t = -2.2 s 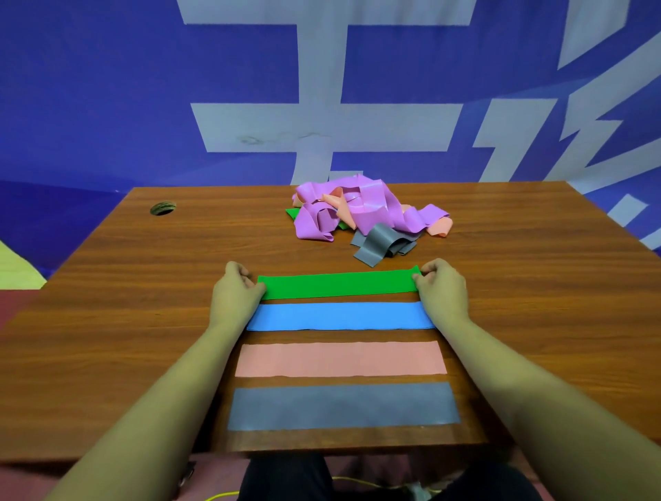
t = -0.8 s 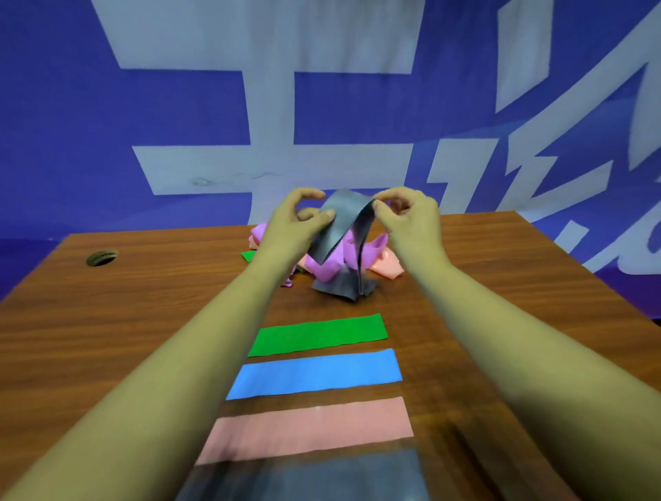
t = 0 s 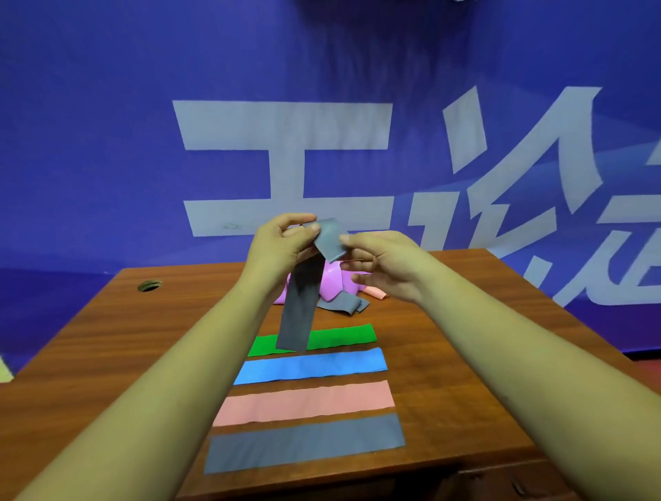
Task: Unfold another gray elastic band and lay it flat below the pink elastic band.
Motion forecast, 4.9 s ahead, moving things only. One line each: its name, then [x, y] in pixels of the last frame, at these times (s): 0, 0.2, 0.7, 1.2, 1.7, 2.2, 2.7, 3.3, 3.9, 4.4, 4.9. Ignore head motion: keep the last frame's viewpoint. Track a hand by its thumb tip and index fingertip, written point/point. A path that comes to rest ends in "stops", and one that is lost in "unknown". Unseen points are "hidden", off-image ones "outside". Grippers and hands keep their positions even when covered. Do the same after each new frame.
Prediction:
gray elastic band: [305, 279] [309, 275] [315, 311] [304, 304] [311, 373] [310, 431] [310, 436] [308, 434] [314, 439] stops
gray elastic band: [344, 303] [344, 303] [344, 303] [344, 303] [344, 303] [344, 303] [344, 303] [344, 303] [344, 303] [346, 306] [345, 265]
left hand: [318, 228]/[319, 220] [308, 235]/[308, 233] [313, 267]/[321, 256] [268, 356]/[267, 352] [224, 381]/[223, 368] [221, 438]/[221, 417] [222, 447]/[225, 428] [226, 465]/[225, 437] [272, 326]/[274, 324] [329, 305]/[330, 293] [320, 259]/[324, 271]
right hand: [341, 239]/[336, 247] [336, 238]/[337, 238] [320, 230]/[328, 237] [363, 242]/[365, 251] [389, 346]/[393, 351] [394, 403]/[398, 413] [391, 425]/[391, 403] [381, 442]/[383, 415] [339, 321]/[344, 311] [350, 311]/[359, 303] [348, 261]/[349, 258]

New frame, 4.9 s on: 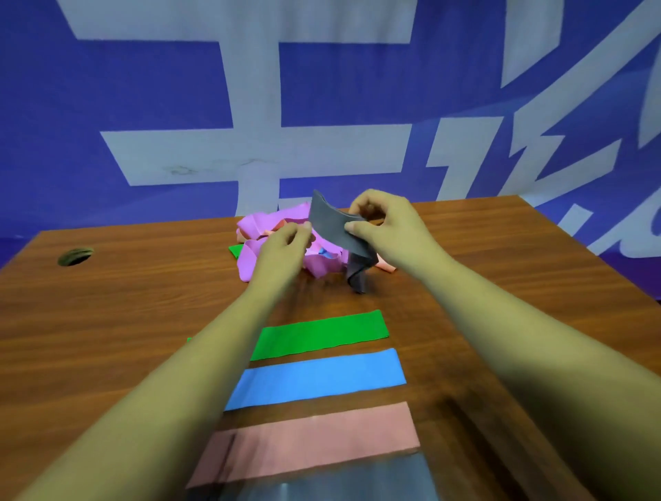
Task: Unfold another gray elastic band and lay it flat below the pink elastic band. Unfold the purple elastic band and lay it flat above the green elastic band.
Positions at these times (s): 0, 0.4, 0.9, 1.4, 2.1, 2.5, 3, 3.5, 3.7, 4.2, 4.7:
gray elastic band: [346, 236] [358, 237] [313, 255] [275, 316] [299, 444] outside outside outside outside outside outside
purple elastic band: [248, 260] [248, 260] [248, 260] [248, 260] [248, 260] [248, 260] [248, 260] [248, 260] [248, 260] [248, 260] [264, 262]
left hand: [307, 224]/[314, 241] [321, 174]/[305, 180] [246, 146]/[230, 163] [164, 278]/[159, 268] [159, 461]/[169, 442] outside outside/[176, 500] outside outside [201, 428]/[208, 418] [257, 281]/[262, 264]
right hand: [349, 229]/[352, 224] [355, 208]/[364, 208] [345, 298]/[348, 298] [369, 364]/[357, 345] [419, 414]/[417, 404] [413, 458]/[409, 430] [410, 476]/[405, 439] outside/[376, 486] outside/[376, 484] [366, 400]/[367, 371] [329, 276]/[331, 256]

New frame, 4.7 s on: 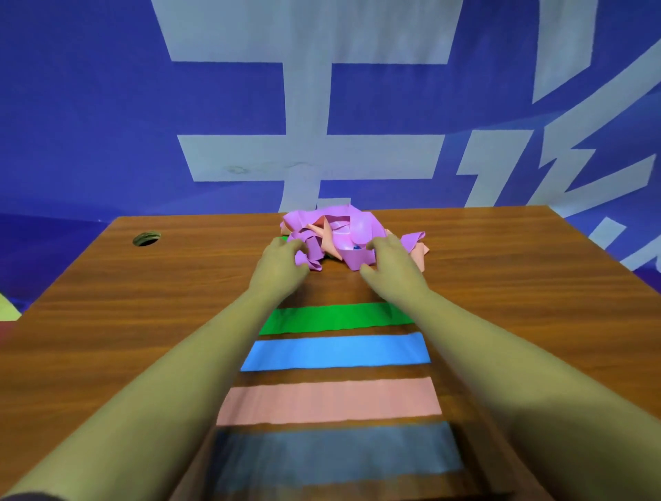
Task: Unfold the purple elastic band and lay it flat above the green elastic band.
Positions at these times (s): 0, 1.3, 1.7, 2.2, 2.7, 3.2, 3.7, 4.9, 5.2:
purple elastic band: [307, 251] [342, 230] [379, 209] [361, 262] [352, 289] [380, 246] [369, 266] [321, 282] [322, 288]
left hand: [301, 266]/[306, 252] [332, 169]/[332, 159] [359, 236]/[365, 238] [338, 175]/[349, 164] [345, 189]/[349, 187] [355, 321]/[352, 321] [292, 294]/[295, 291] [252, 281]/[251, 274] [261, 286]/[258, 272]
right hand: [366, 265]/[368, 249] [353, 138]/[349, 138] [397, 106]/[391, 111] [409, 150]/[406, 161] [368, 151]/[363, 152] [429, 118]/[418, 128] [463, 210]/[463, 199] [388, 279]/[395, 275] [386, 283]/[392, 276]

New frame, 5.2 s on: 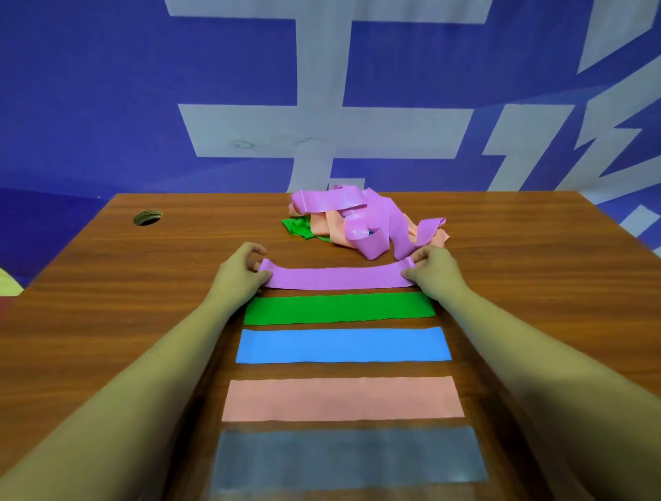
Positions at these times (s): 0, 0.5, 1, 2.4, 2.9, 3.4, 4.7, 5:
purple elastic band: [337, 277] [341, 277] [356, 291] stops
purple elastic band: [370, 226] [370, 226] [370, 226] [409, 206] [446, 246] [393, 213] [469, 265] [472, 229]
left hand: [269, 271]/[266, 256] [265, 271]/[270, 270] [333, 239]/[340, 227] [377, 50]/[401, 93] [468, 120]/[453, 77] [402, 44]/[391, 74] [455, 250]/[454, 227] [433, 257]/[435, 247]
right hand: [403, 271]/[410, 264] [416, 267]/[411, 262] [390, 239]/[383, 217] [465, 25]/[450, 34] [505, 55]/[495, 61] [421, 184]/[415, 191] [491, 118]/[490, 109] [522, 129]/[518, 124]

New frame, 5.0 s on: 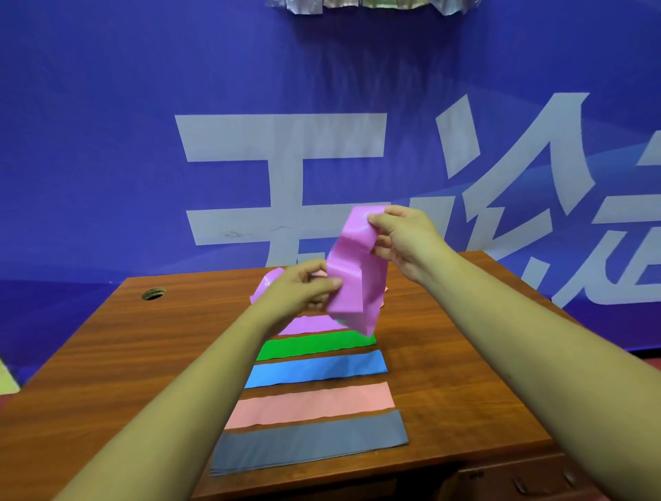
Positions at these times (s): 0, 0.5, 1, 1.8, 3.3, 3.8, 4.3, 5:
purple elastic band: [357, 269] [333, 279] [362, 278] [335, 275] [305, 320] [308, 318] [294, 322] [294, 322]
purple elastic band: [268, 282] [268, 282] [268, 282] [268, 282] [268, 282] [268, 282] [262, 249] [251, 243]
left hand: [339, 284]/[342, 280] [323, 210]/[320, 215] [328, 228]/[333, 222] [344, 281]/[345, 277] [257, 323]/[247, 315] [256, 320]/[254, 322] [280, 304]/[273, 300] [260, 244]/[262, 247]
right hand: [369, 221]/[366, 220] [348, 220]/[353, 220] [350, 215]/[345, 207] [338, 200]/[340, 203] [362, 314]/[364, 316] [365, 308]/[370, 305] [305, 294]/[304, 289] [305, 297]/[302, 300]

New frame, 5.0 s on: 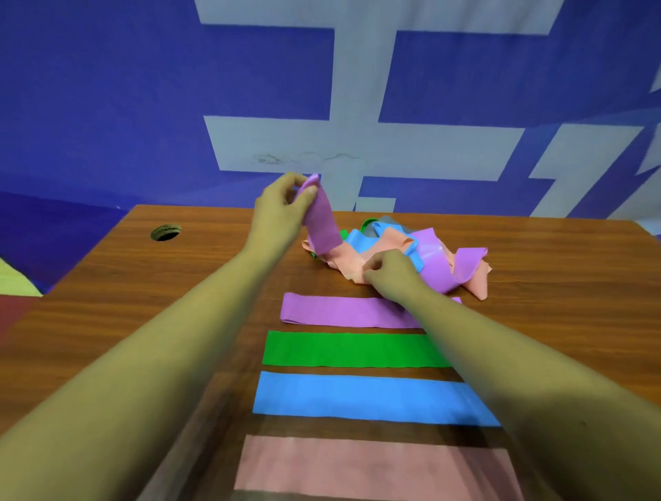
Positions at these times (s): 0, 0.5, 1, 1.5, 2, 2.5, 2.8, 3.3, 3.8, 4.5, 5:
purple elastic band: [320, 217] [400, 191] [566, 409] hidden outside [622, 443] outside [617, 490] [520, 369] [400, 343] [371, 322]
left hand: [314, 188]/[316, 193] [367, 49]/[370, 61] [473, 50]/[470, 71] [604, 96]/[573, 248] [583, 302]/[581, 261] [573, 174]/[596, 160] [560, 183]/[537, 185] [560, 256]/[553, 257] [412, 387]/[421, 381] [286, 314]/[281, 318] [285, 304]/[276, 293]
right hand: [370, 271]/[364, 274] [400, 176]/[402, 152] [551, 179]/[582, 191] outside outside outside/[654, 188] [615, 176]/[576, 177] [610, 166]/[580, 171] [626, 191]/[639, 200] [508, 309]/[512, 309] [449, 312]/[462, 313]

